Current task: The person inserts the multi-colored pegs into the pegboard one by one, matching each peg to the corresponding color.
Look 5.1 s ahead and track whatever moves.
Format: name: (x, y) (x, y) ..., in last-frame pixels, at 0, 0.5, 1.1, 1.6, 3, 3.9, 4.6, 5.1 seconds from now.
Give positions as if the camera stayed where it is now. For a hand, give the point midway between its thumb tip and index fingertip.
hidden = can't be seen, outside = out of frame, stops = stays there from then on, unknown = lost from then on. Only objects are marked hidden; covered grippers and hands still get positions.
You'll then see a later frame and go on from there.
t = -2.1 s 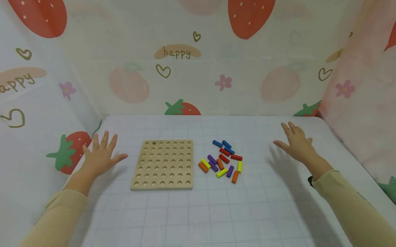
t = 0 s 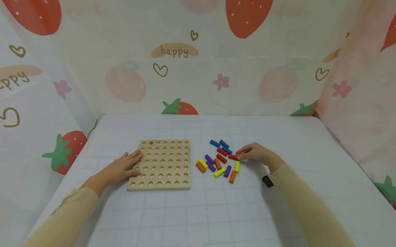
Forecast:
red peg: (233, 157) (233, 157) (235, 153) (232, 147) (204, 138) (189, 135) (180, 136) (175, 139)
right hand: (232, 154) (231, 155) (232, 153) (229, 147) (204, 133) (189, 131) (181, 132) (177, 134)

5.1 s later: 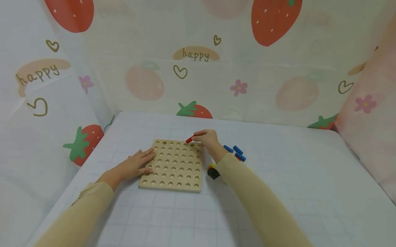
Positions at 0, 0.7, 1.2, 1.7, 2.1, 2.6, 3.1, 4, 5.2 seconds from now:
right hand: (191, 135) (186, 136) (186, 136) (200, 131) (213, 130) (223, 136) (230, 144) (232, 155) (233, 158)

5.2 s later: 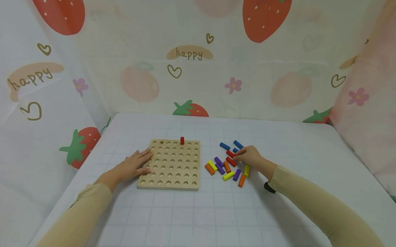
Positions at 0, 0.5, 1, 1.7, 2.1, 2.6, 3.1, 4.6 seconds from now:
red peg: (231, 154) (232, 153) (236, 146) (230, 142) (224, 140) (217, 139) (210, 138) (193, 141)
right hand: (229, 155) (231, 154) (235, 148) (229, 144) (223, 141) (217, 138) (210, 136) (194, 138)

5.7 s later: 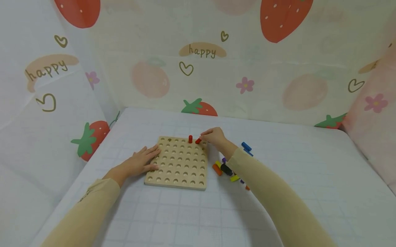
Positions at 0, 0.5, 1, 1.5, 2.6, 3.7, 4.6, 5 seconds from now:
red peg: (239, 163) (239, 163) (239, 163) (239, 163) (239, 163) (238, 163) (240, 158) (238, 152)
right hand: (198, 136) (194, 135) (204, 132) (217, 134) (233, 155) (231, 161) (234, 157) (231, 152)

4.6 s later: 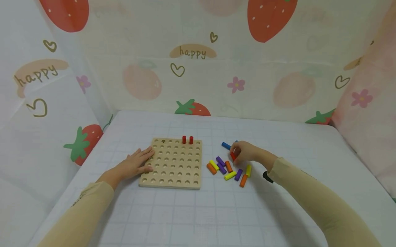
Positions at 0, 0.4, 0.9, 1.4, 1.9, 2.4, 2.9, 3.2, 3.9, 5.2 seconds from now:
red peg: (233, 156) (232, 151) (223, 150) (215, 147) (209, 141) (201, 141) stops
right hand: (227, 156) (225, 151) (218, 145) (211, 141) (208, 137) (201, 137) (199, 137) (198, 134) (196, 136) (217, 136)

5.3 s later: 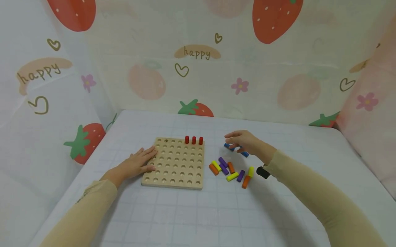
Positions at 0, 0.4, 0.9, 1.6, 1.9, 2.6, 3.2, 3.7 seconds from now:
right hand: (222, 138) (228, 139) (234, 142) (240, 147) (240, 149) (240, 153) (240, 154) (241, 151)

